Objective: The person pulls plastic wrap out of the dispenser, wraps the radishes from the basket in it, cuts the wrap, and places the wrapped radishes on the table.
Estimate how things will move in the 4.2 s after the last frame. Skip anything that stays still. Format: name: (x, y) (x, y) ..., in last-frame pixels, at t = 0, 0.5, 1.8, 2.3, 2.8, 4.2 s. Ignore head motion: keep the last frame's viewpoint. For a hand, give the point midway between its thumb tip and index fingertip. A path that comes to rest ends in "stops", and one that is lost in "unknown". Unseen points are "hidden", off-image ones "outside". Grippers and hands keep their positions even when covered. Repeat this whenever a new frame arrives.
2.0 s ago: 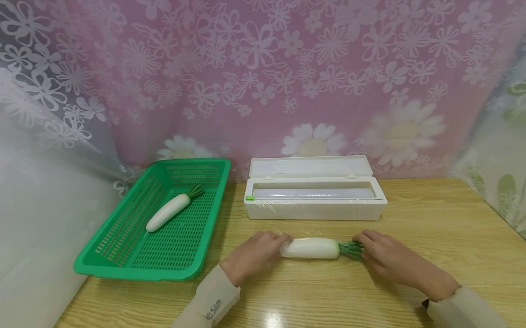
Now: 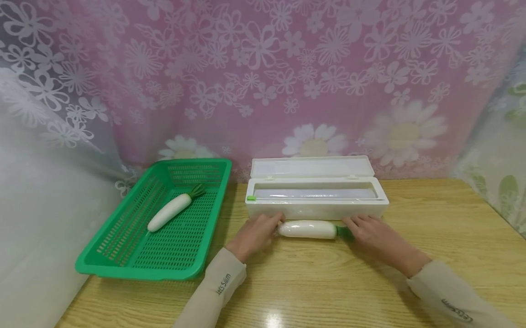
left hand: (284, 227) (286, 225) (267, 200) (259, 197) stops
right hand: (350, 224) (351, 223) (349, 220) (330, 200) (307, 190) (255, 196)

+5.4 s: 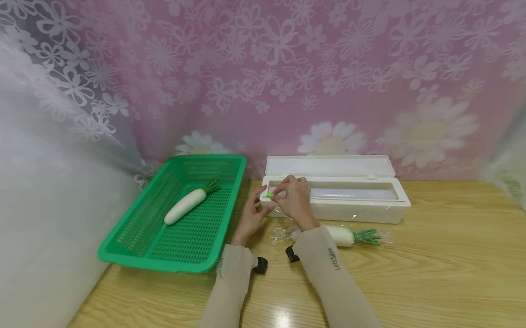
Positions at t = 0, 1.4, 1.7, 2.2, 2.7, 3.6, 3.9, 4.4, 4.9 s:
green sliding cutter: (270, 195) (327, 198) (361, 199) (393, 201) (406, 202) stops
left hand: (275, 196) (274, 196) (274, 197) (275, 198) (275, 198) (280, 202) (280, 205) (280, 208) (280, 211)
right hand: (277, 196) (335, 199) (365, 202) (399, 204) (412, 205) (409, 202) (402, 211) (405, 213) (407, 212)

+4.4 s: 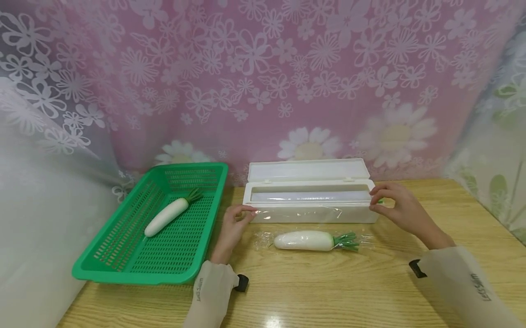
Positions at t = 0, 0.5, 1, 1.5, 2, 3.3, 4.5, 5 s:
clear plastic wrap sheet: (312, 226) (312, 228) (313, 235) (314, 241) (317, 253) (312, 252) (313, 241) (314, 246)
left hand: (261, 211) (261, 215) (259, 220) (261, 236) (264, 261) (289, 250) (284, 234) (285, 242)
right hand: (375, 209) (377, 208) (381, 212) (386, 230) (394, 259) (353, 256) (358, 238) (366, 239)

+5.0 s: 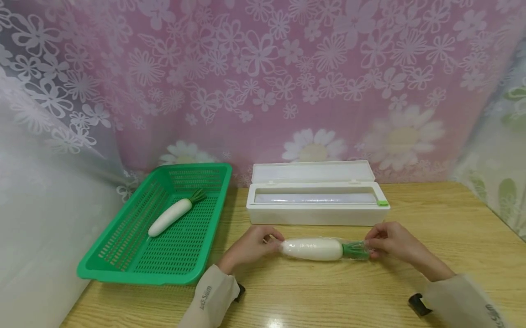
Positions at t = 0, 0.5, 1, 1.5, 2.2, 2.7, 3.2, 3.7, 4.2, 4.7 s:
white radish with green top: (318, 249) (316, 246) (316, 249) (318, 248) (326, 243) (344, 238) (373, 237) (392, 237) (398, 235) (422, 222)
clear plastic wrap sheet: (318, 249) (316, 246) (316, 249) (318, 248) (326, 243) (344, 238) (373, 238) (393, 237) (398, 236) (422, 222)
left hand: (288, 244) (285, 237) (279, 235) (291, 244) (302, 241) (318, 239) (344, 244) (371, 255) (379, 254) (343, 251)
right hand: (371, 243) (368, 241) (369, 242) (370, 245) (378, 234) (392, 227) (412, 221) (420, 209) (423, 208) (439, 195)

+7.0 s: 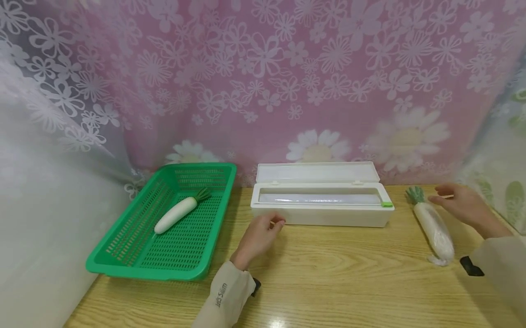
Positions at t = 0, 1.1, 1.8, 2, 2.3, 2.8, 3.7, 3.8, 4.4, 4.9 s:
clear plastic wrap sheet: hidden (325, 200) (320, 200) (320, 199) (319, 198) (319, 197) (320, 191) stops
left hand: (290, 221) (281, 200) (275, 198) (275, 197) (271, 198) (270, 195) (273, 186) (274, 185) (272, 177) (270, 171)
right hand: (438, 191) (388, 197) (378, 204) (377, 202) (376, 198) (372, 194) (376, 184) (375, 182) (377, 172) (379, 169)

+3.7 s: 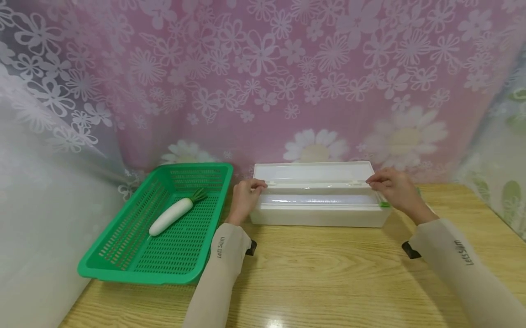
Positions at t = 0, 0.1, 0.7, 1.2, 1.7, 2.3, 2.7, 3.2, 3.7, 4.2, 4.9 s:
clear plastic wrap sheet: (317, 191) (317, 191) (316, 190) (316, 188) (318, 181) (318, 175) (318, 169) (319, 159) (319, 153) (322, 155) (328, 183)
left hand: (270, 187) (271, 186) (269, 177) (267, 171) (267, 161) (265, 149) (264, 137) (260, 121) (256, 106) (254, 114) (249, 168)
right hand: (373, 183) (373, 182) (375, 172) (377, 169) (380, 156) (384, 140) (387, 126) (393, 110) (403, 90) (411, 94) (440, 157)

